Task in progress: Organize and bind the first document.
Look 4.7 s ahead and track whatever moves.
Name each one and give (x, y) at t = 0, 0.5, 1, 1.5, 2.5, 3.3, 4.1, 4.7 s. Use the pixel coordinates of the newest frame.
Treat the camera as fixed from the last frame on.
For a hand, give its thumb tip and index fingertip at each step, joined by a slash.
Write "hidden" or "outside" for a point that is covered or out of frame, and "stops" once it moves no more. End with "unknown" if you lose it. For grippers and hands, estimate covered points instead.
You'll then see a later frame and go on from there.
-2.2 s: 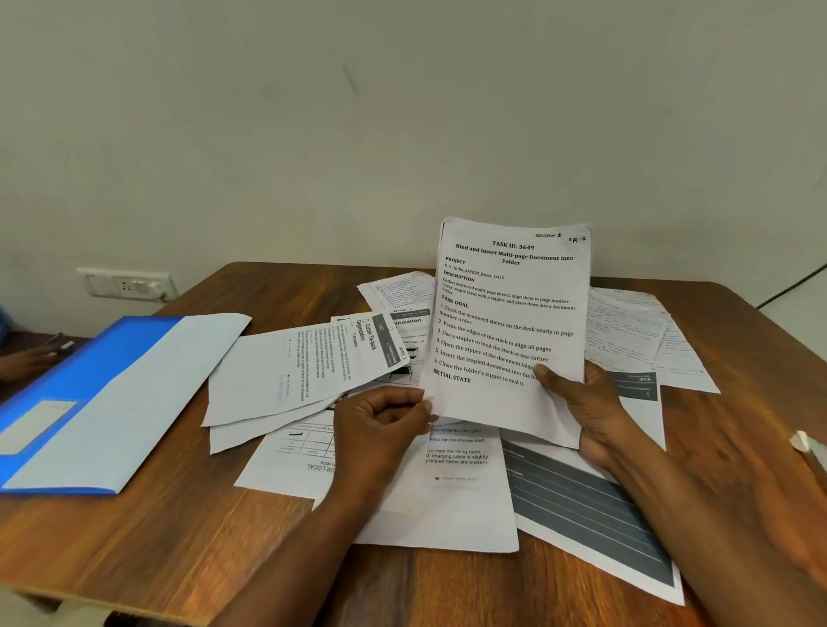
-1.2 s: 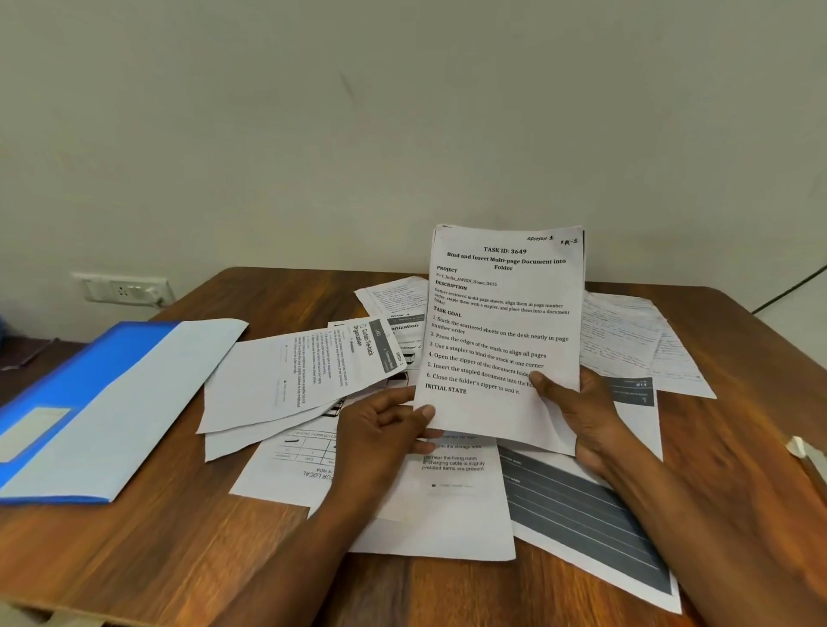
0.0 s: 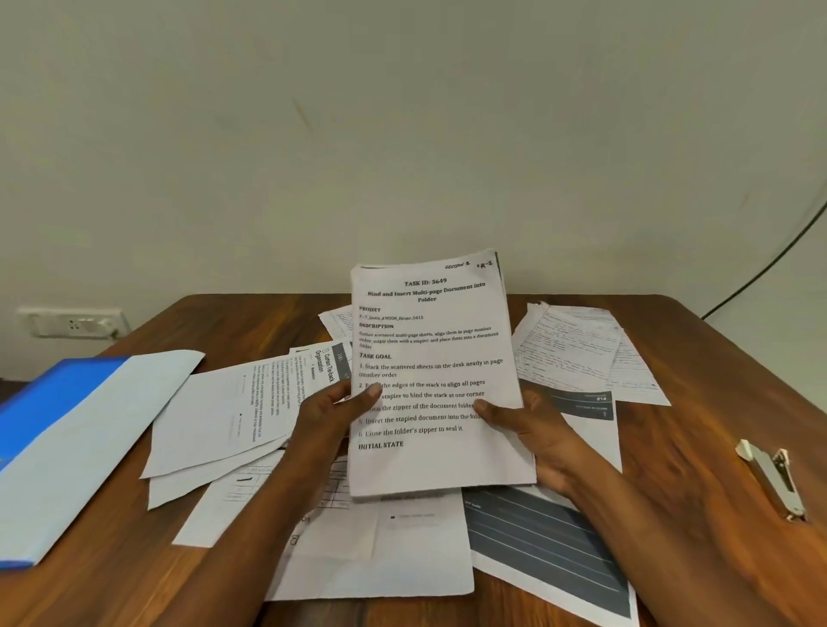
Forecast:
stack of printed pages titled Task ID 3649: (435, 375) (398, 390) (413, 401) (455, 456) (456, 459) (457, 502) (453, 515) (450, 482)
left hand: (377, 391)/(381, 378) (361, 389)/(355, 373) (369, 399)/(371, 382) (411, 442)/(418, 427) (414, 443)/(419, 427) (383, 383)/(390, 374) (376, 383)/(380, 384) (345, 369)/(347, 373)
right hand: (476, 410)/(473, 389) (507, 436)/(495, 416) (511, 432)/(495, 409) (541, 365)/(543, 353) (543, 369)/(544, 357) (509, 394)/(506, 379) (503, 387)/(497, 374) (475, 407)/(464, 404)

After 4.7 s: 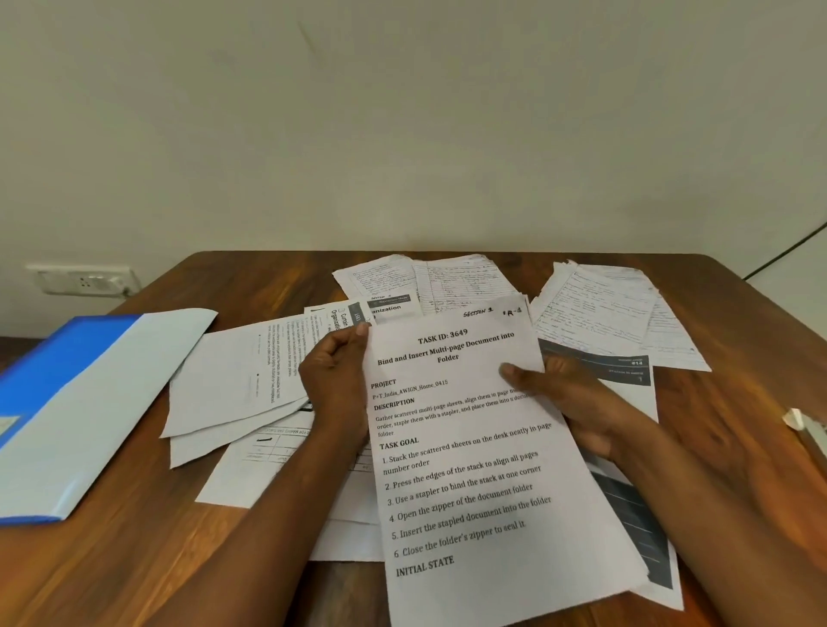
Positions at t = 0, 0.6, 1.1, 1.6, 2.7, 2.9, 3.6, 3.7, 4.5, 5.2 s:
stack of printed pages titled Task ID 3649: (478, 446) (471, 352) (469, 297) (473, 296) (512, 382) (502, 394) (503, 375) (505, 347) (477, 329) (454, 331)
left hand: (367, 329)/(369, 333) (421, 350)/(423, 342) (423, 326)/(421, 323) (424, 341)/(421, 330) (412, 408)/(425, 389) (395, 419)/(411, 401) (387, 350)/(386, 341) (396, 349)/(396, 333) (405, 358)/(392, 332) (405, 367)/(382, 332)
right hand: (506, 370)/(492, 367) (535, 334)/(519, 326) (509, 329)/(508, 315) (503, 338)/(506, 322) (597, 318)/(590, 283) (610, 349)/(589, 327) (584, 345)/(565, 329) (581, 320)/(576, 305) (550, 325)/(558, 309) (546, 358)/(541, 335)

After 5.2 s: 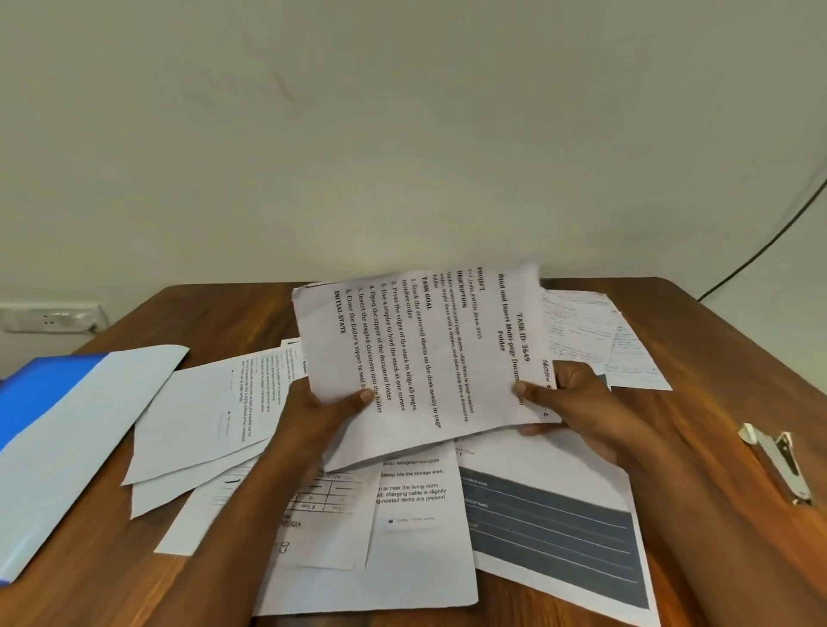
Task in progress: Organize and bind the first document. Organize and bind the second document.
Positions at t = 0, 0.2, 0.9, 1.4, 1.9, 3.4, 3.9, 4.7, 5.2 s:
stack of printed pages titled Task ID 3649: (426, 362) (428, 371) (432, 387) (428, 387) (423, 400) (424, 404) stops
small metal stapler: (778, 463) (778, 463) (778, 463) (778, 463) (778, 463) (720, 444) (618, 464) (588, 463) (576, 459)
left hand: (379, 400)/(356, 365) (376, 408)/(363, 372) (391, 419)/(361, 383) (502, 438)/(469, 369) (525, 437)/(524, 438) (520, 448)/(519, 449) (518, 438)/(515, 445) (514, 439)/(512, 447) (525, 443)/(517, 447)
right hand: (515, 385)/(511, 363) (524, 405)/(513, 386) (538, 419)/(530, 410) (536, 418)/(529, 411) (532, 422)/(526, 416) (692, 433)/(714, 437) (603, 459)/(583, 441) (564, 411)/(550, 453) (550, 409)/(549, 443)

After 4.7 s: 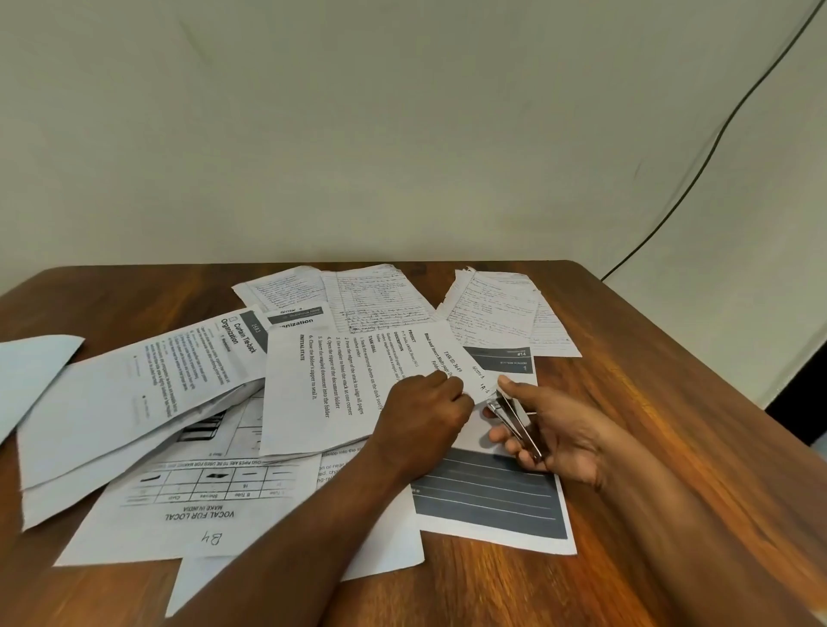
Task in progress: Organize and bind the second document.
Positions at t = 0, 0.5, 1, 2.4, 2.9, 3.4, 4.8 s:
stack of printed pages titled Task ID 3649: (366, 385) (368, 385) (368, 386) (365, 391) (365, 394) (364, 394) (381, 392)
small metal stapler: (516, 423) (506, 419) (506, 421) (507, 414) (506, 419) (530, 420) (602, 399)
left hand: (450, 408)/(448, 416) (460, 411)/(453, 415) (459, 407)/(452, 420) (456, 415)/(454, 419) (455, 418)/(453, 421) (454, 421)/(457, 412) (480, 405)/(464, 396)
right hand: (495, 379)/(482, 418) (482, 377)/(481, 409) (482, 386)/(478, 411) (482, 384)/(478, 392) (480, 382)/(476, 393) (499, 384)/(506, 400) (490, 379)/(487, 372)

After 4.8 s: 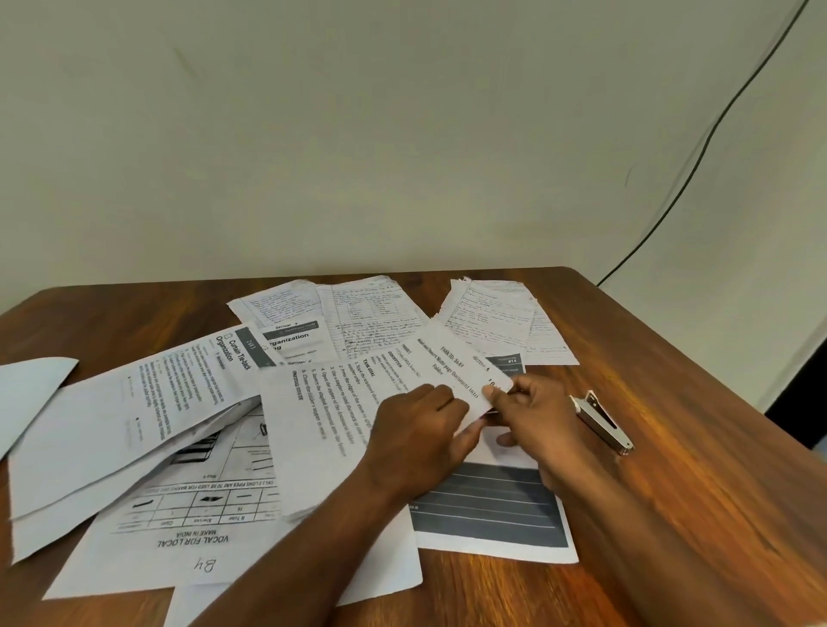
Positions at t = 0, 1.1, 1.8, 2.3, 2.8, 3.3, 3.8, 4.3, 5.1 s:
stack of printed pages titled Task ID 3649: (377, 407) (493, 400) (750, 459) (737, 454) (730, 452) (725, 450) (715, 453) (553, 370) (553, 370)
left hand: (477, 419)/(461, 410) (421, 362)/(419, 359) (677, 448)/(643, 367) (664, 457)/(671, 410) (658, 450)/(665, 405) (639, 483)/(630, 483) (665, 457)/(668, 417) (474, 402)/(454, 363) (236, 408)/(239, 393)
right hand: (487, 391)/(484, 385) (540, 397)/(534, 379) (736, 412)/(739, 400) (729, 421)/(739, 408) (729, 420)/(741, 414) (736, 434)/(737, 426) (691, 419)/(708, 402) (483, 389)/(505, 358) (324, 415)/(349, 390)

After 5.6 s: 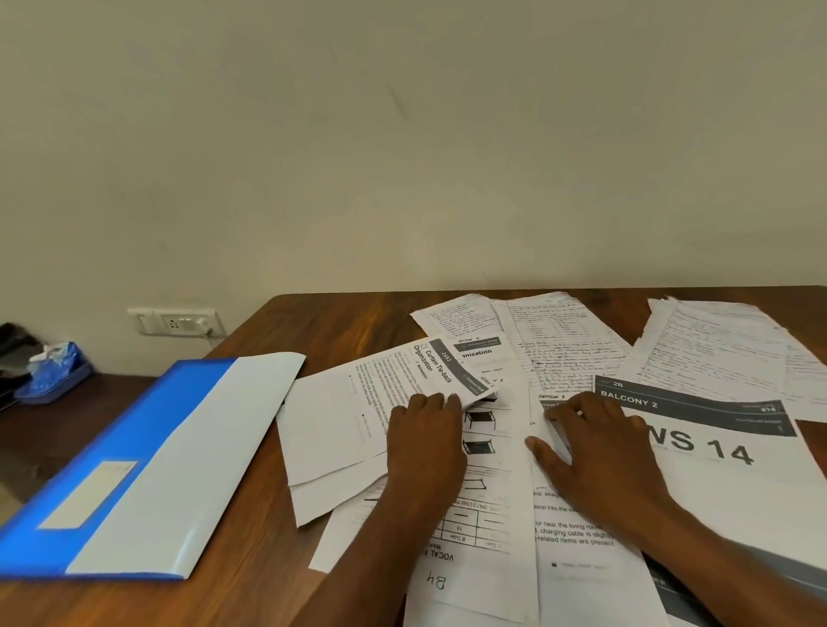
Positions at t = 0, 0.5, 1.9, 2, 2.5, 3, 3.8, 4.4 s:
Curtain Tie-back Organization sheet: (381, 405) (423, 442) (487, 459) (471, 463) (390, 450) (378, 443) stops
printed sheet with Napkins heading: (342, 485) (390, 518) (534, 536) (529, 531) (485, 490) (480, 494) (469, 496) (477, 492)
left hand: (451, 437)/(457, 406) (511, 436)/(511, 384) (447, 393)/(418, 362) (414, 387)/(402, 364) (353, 401)/(325, 392) (563, 482)/(526, 393) (517, 481)/(520, 393) (537, 481)/(546, 418)
right hand: (534, 443)/(551, 422) (534, 420)/(546, 418) (569, 418)/(582, 436) (566, 420)/(567, 427) (543, 428)/(554, 417) (540, 434)/(558, 369) (528, 435)/(562, 369) (548, 429)/(571, 376)

